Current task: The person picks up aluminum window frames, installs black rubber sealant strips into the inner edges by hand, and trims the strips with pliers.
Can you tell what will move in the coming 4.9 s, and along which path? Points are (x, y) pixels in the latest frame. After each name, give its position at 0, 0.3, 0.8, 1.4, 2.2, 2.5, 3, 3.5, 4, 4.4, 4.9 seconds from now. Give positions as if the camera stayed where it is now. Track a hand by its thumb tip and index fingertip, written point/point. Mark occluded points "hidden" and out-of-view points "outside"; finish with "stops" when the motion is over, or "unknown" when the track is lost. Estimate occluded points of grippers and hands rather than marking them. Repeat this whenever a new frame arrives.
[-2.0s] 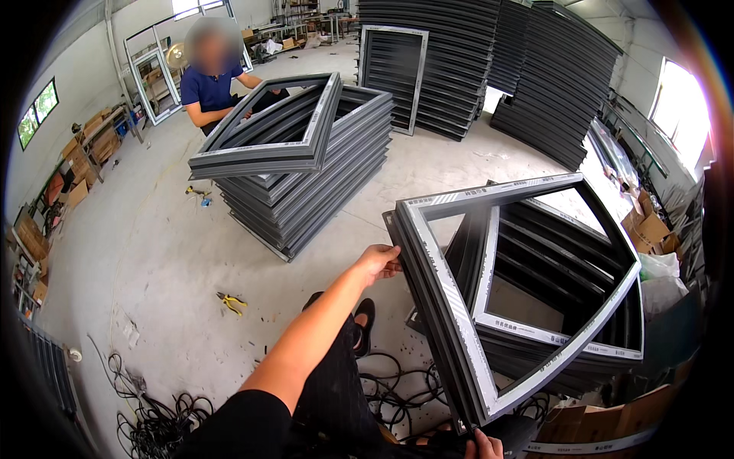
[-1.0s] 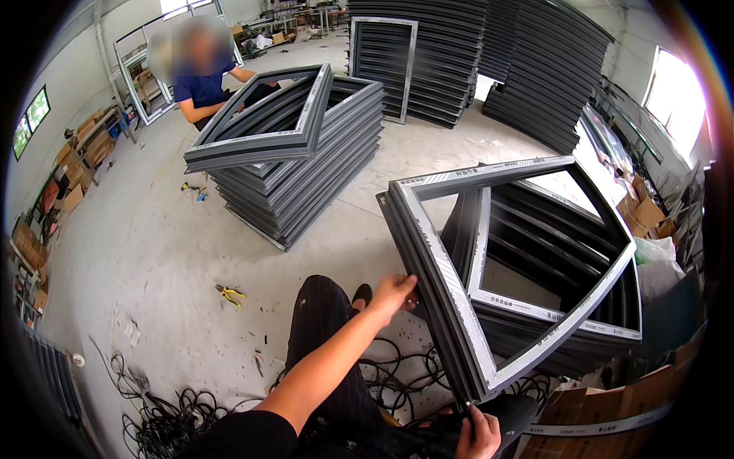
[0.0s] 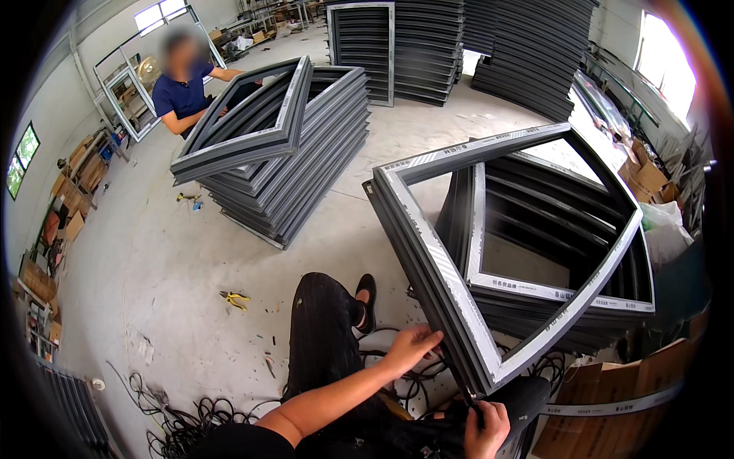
gray aluminum window frame with white tape: (505, 241) (503, 243) (505, 249) (506, 249) (510, 245) (523, 240) (538, 248) (539, 238) stops
black rubber sealant strip: (468, 396) (470, 400) (473, 402) (474, 401) (439, 394) (396, 341) (417, 355) (414, 336) stops
orange-handled cutting pliers: hidden outside outside outside outside outside outside outside outside (437, 450) (446, 430)
left hand: (440, 332)/(440, 333) (388, 218)/(390, 225) (449, 350)/(449, 355) (457, 370)/(463, 371) (424, 341)/(431, 348) (399, 284)/(403, 290) (426, 295)/(428, 301) (420, 282)/(426, 295) (410, 346)/(412, 354) (412, 342)/(418, 353) (413, 340)/(418, 351)
right hand: (477, 410)/(481, 403) (477, 417)/(485, 409) (478, 414)/(485, 414) (479, 411)/(486, 408) (526, 314)/(533, 330) (500, 285)/(504, 303) (518, 300)/(523, 321) (515, 280)/(522, 301) (497, 372)/(507, 359) (431, 456)/(445, 437) (455, 430)/(458, 408)

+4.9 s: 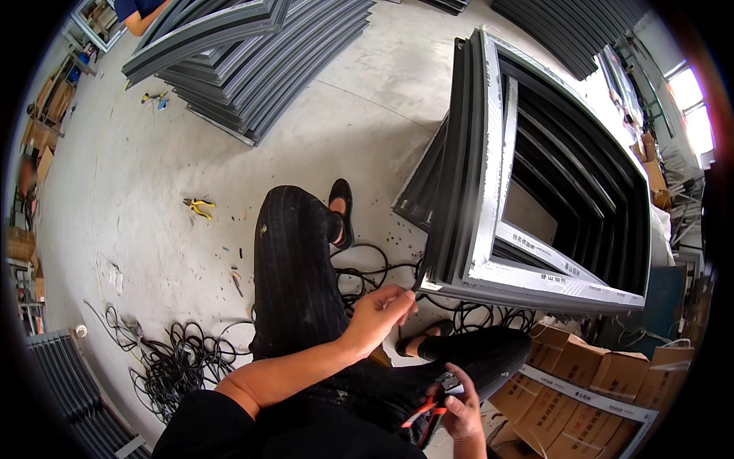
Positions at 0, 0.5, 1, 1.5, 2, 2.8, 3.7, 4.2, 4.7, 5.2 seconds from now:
black rubber sealant strip: (415, 289) (420, 292) (418, 294) (417, 295) (414, 288) (409, 303) (437, 300) (445, 293) stops
orange-handled cutting pliers: (434, 402) (444, 349) (442, 318) (442, 318) (406, 422) (416, 436) stops
left hand: (411, 296)/(415, 308) (417, 300)/(418, 313) (413, 301)/(404, 303) (410, 297)/(401, 300) (410, 292)/(411, 300) (425, 245)/(419, 259) (408, 261)/(415, 278) (422, 264)/(421, 279) (425, 278)/(423, 293) (421, 264)/(406, 277)
right hand: (443, 403)/(444, 370) (433, 374)/(437, 346) (441, 348)/(444, 316) (449, 341)/(454, 315) (413, 426)/(423, 406) (397, 347)/(395, 331) (460, 325)/(465, 315) (468, 313)/(474, 304) (471, 309)/(471, 301) (469, 306)/(472, 298)

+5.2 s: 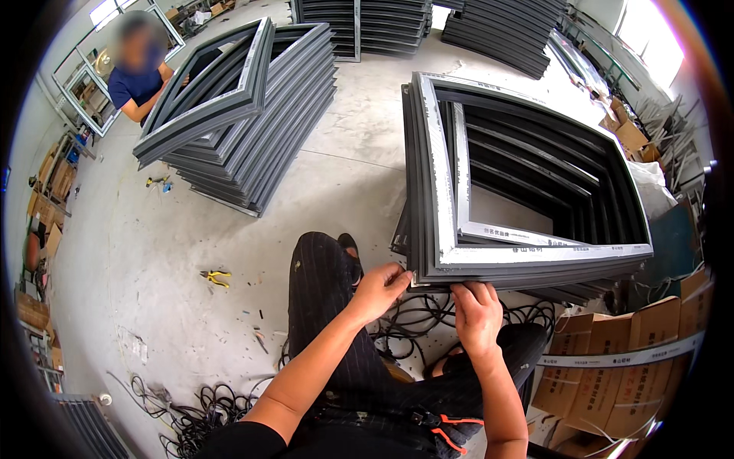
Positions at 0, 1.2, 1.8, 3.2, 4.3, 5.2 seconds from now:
gray aluminum window frame with white tape: (522, 186) (523, 185) (521, 187) (502, 174) (497, 186) (497, 176)
black rubber sealant strip: (432, 288) (434, 288) (436, 288) (442, 206) (491, 263) (469, 249)
left hand: (410, 274)/(401, 288) (416, 286)/(408, 301) (424, 287)/(424, 293) (329, 134)/(337, 145) (419, 193)/(418, 203) (366, 135)/(366, 147)
right hand: (460, 297)/(459, 288) (459, 297)/(456, 289) (464, 306)/(459, 293) (528, 228)/(528, 208) (605, 297)/(603, 301) (570, 303)/(575, 294)

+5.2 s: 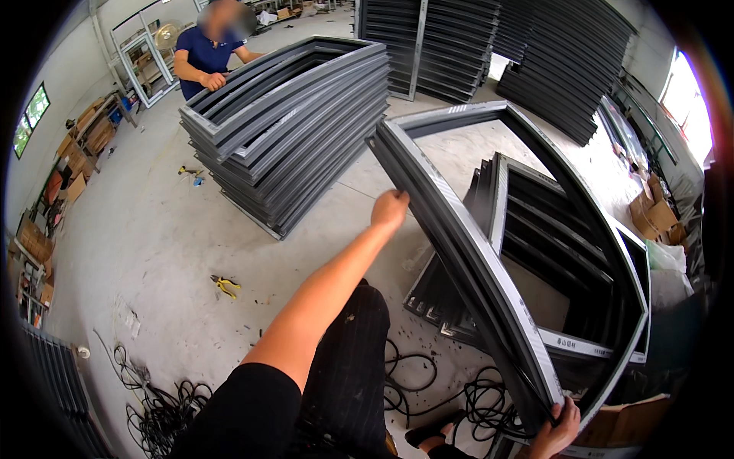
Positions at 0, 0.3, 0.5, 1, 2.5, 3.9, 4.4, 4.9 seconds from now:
gray aluminum window frame with white tape: (528, 252) (530, 255) (529, 259) (538, 266) (556, 254) (504, 217) (481, 211) (446, 208)
black rubber sealant strip: (482, 327) (484, 331) (486, 331) (491, 353) (458, 391) (370, 287) hidden hidden
left hand: (407, 193)/(404, 204) (424, 197)/(414, 210) (430, 218)/(420, 229) (474, 319)/(455, 333) (476, 244)/(481, 253) (456, 260)/(465, 257) (389, 264)/(407, 276) (375, 278)/(400, 284)
right hand: (561, 405)/(570, 397) (529, 402)/(547, 395) (527, 402)/(546, 394) (526, 398)/(547, 392) outside/(487, 458) (605, 226)/(584, 223) (544, 232)/(520, 225) (454, 191)/(459, 190)

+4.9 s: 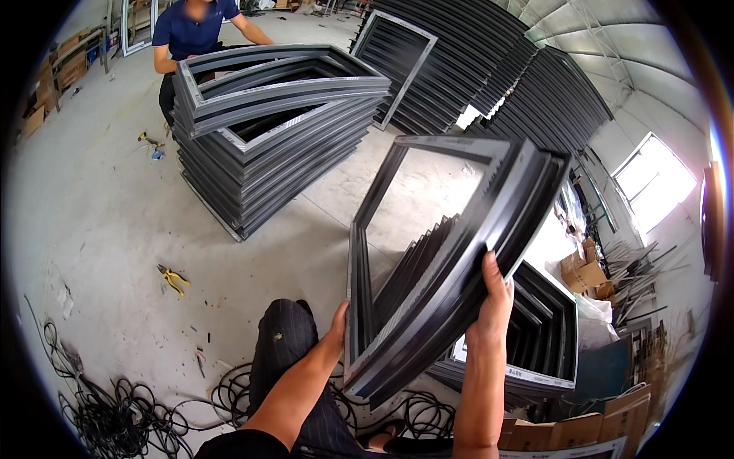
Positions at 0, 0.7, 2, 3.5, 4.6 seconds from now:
gray aluminum window frame with white tape: (442, 252) (552, 294) (515, 348) (515, 348) (509, 338)
black rubber sealant strip: hidden hidden (447, 328) (453, 350) (430, 354)
left hand: (347, 299)/(368, 307) (402, 301)/(419, 313) (418, 341)/(411, 320) (425, 372)/(420, 367) (445, 328)/(434, 327)
right hand: (492, 255)/(482, 250) outside/(584, 429) (512, 456)/(511, 442) (515, 454)/(512, 440) (517, 443)/(514, 428)

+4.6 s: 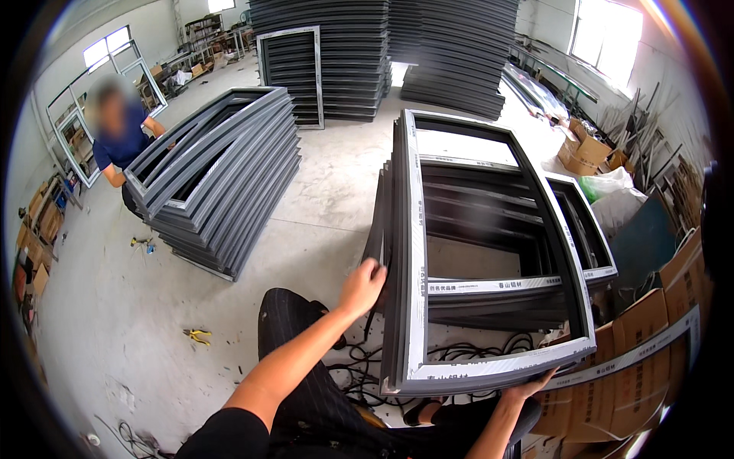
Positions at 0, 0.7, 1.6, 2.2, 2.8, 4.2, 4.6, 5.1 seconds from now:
black rubber sealant strip: (374, 301) (385, 279) (378, 335) (394, 392) (396, 384) (382, 386) (380, 393) (378, 392)
left hand: (385, 270)/(379, 274) (391, 224)/(389, 225) (371, 370)/(381, 375) (390, 385)/(389, 389) (393, 242)/(395, 251) (398, 240)/(400, 252) (396, 260)/(397, 271) (392, 250)/(392, 263)
right hand: (558, 368)/(550, 350) (560, 371)/(554, 353) (560, 368)/(554, 351) (403, 414)/(426, 399) (397, 442)/(402, 430) (379, 423)/(366, 427) (373, 424)/(367, 421) (375, 423)/(367, 419)

